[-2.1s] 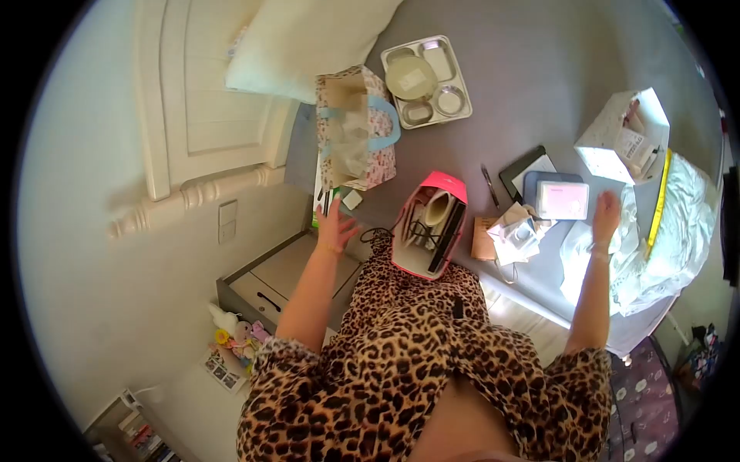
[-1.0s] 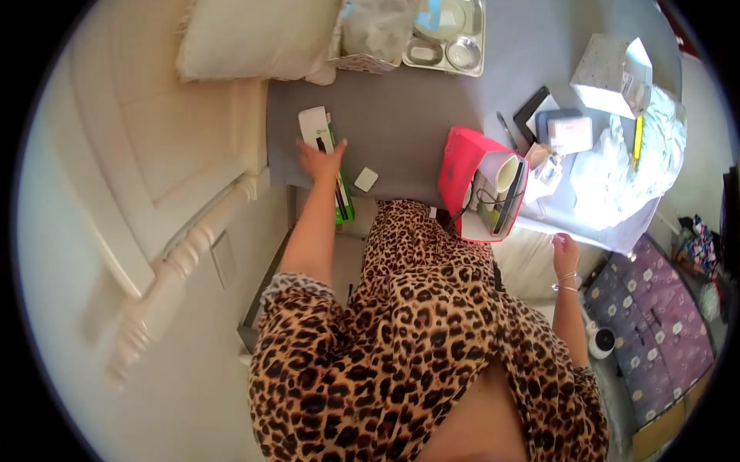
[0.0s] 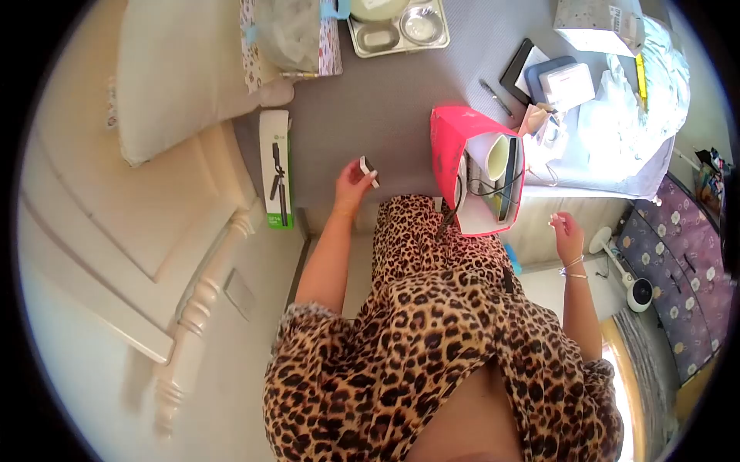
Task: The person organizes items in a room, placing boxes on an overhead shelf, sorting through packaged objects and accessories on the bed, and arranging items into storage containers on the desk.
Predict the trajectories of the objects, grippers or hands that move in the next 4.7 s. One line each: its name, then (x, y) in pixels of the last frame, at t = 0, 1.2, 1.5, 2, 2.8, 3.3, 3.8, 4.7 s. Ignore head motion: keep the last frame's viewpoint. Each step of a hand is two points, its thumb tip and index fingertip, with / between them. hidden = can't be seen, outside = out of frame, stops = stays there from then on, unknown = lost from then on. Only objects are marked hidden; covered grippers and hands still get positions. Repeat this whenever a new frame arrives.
small white device with screen: (369, 171) (575, 233) (581, 251) (616, 303) (642, 245) (644, 204) (596, 103) (571, 176)
left hand: (373, 174)/(361, 161) (604, 214)/(588, 215) (613, 252)/(603, 246) (616, 307)/(644, 299) (554, 237)/(555, 221) (523, 273)/(520, 258) (465, 313)/(460, 299) (379, 319)/(375, 307)
right hand: (555, 216)/(554, 215) (595, 271)/(592, 258) (598, 272)/(600, 256) (623, 327)/(638, 337) (645, 265)/(648, 261) (648, 215)/(651, 208) (605, 100)/(602, 98) (576, 178)/(574, 161)

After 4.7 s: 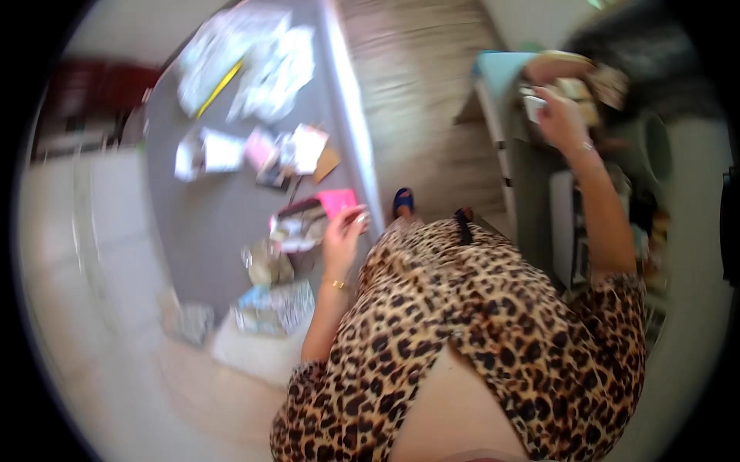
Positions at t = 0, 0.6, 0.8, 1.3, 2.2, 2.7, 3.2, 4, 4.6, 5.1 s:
small white device with screen: (535, 109) (368, 206) (427, 170) (608, 153) (571, 106) hidden hidden hidden hidden hidden
gray plastic storage bin: (572, 231) (572, 231) (572, 231) (572, 231) (572, 231) (572, 231) (572, 231) (615, 194) (601, 199) (611, 199)
green plastic bucket: (650, 150) (650, 150) (650, 150) (650, 150) (650, 150) (650, 150) (650, 150) (650, 150) (659, 121) (667, 128)
left hand: (362, 221)/(362, 210) (360, 275)/(358, 266) (352, 269)/(350, 260) (359, 205)/(358, 195) (366, 193)/(367, 183) (369, 191)/(370, 181) (403, 166)/(404, 157) (600, 194)/(598, 198) (594, 204)/(592, 191) (598, 201)/(595, 194)
right hand: (538, 107)/(532, 94) (384, 202)/(375, 190) (439, 169)/(433, 156) (617, 156)/(620, 150) (581, 114)/(580, 109) (578, 118)/(580, 120) (611, 125)/(616, 119) (644, 249)/(644, 247) (663, 150)/(657, 149) (674, 162)/(667, 165)

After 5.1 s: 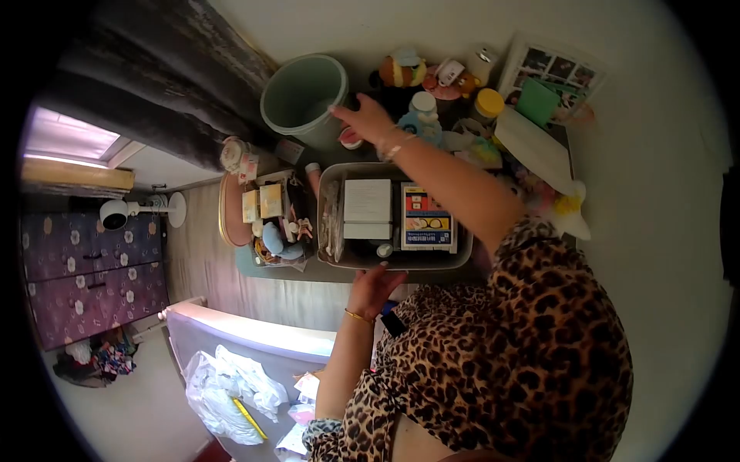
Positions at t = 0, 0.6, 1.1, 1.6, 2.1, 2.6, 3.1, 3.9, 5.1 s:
gray plastic storage bin: (395, 216) (398, 205) (400, 202) (400, 201) (398, 205) (404, 216) (409, 239) stops
flat white package: (535, 150) (545, 114) (556, 106) (554, 149) (554, 149) (554, 149) (554, 149) (554, 149) hidden
small pink plush toy: hidden (529, 218) (529, 218) (527, 214) (559, 182) (561, 187) hidden hidden hidden
white square box: (368, 208) (368, 208) (368, 208) (368, 208) (368, 208) (368, 208) (368, 208) (376, 236) (350, 297)
flat clear plastic packet: (335, 217) (335, 217) (335, 217) (335, 217) (335, 217) (335, 217) (335, 217) (348, 234) (373, 260)
left hand: (384, 267)/(381, 257) (381, 257)/(389, 255) (381, 253)/(389, 248) (379, 252)/(389, 245) (377, 255)/(387, 250) (393, 264)/(401, 263) (371, 284)/(358, 284) (353, 262)/(348, 266) (377, 289)/(368, 286)
right hand: (337, 114)/(350, 107) (574, 133)/(574, 122) (584, 121)/(589, 118) (523, 215)/(527, 192) (537, 193)/(545, 175) (505, 208)/(502, 191) (452, 215)/(450, 198) (404, 246)/(366, 212) (362, 206)/(350, 205)

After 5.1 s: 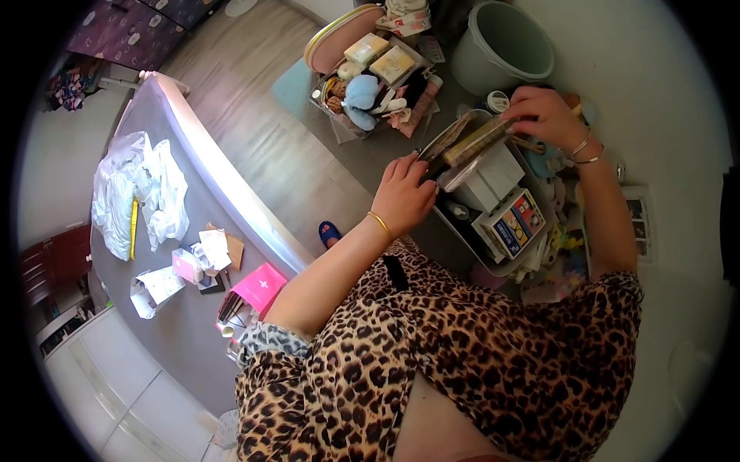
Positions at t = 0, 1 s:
flat clear plastic packet: (468, 169) (402, 127)
colorful cartoon-printed packet: (476, 140) (544, 90)
left hand: (432, 194)/(429, 183) (387, 172)/(382, 173)
right hand: (517, 127)/(509, 116) (589, 105)/(586, 93)

